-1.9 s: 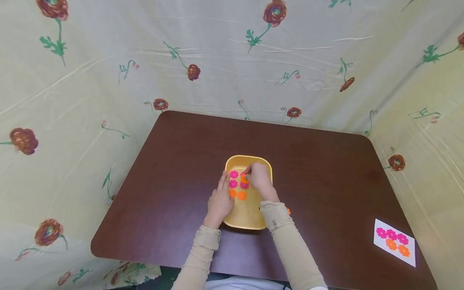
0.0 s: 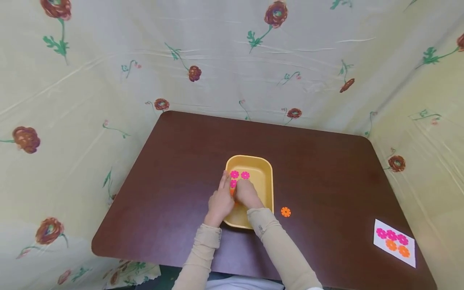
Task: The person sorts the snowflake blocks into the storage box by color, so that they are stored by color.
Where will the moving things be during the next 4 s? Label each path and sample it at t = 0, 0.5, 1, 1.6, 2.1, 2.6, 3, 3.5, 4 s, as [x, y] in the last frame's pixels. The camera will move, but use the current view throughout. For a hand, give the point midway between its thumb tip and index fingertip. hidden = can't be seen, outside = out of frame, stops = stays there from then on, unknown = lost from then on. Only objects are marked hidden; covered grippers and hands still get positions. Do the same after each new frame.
orange snowflake block: [286, 212] [286, 212] [286, 212] [288, 208] [286, 206] [285, 205] [285, 204] [285, 199] hidden
right hand: [231, 194] [240, 181] [272, 180] [280, 200] [281, 206] [278, 204] [278, 204] [282, 196] unknown

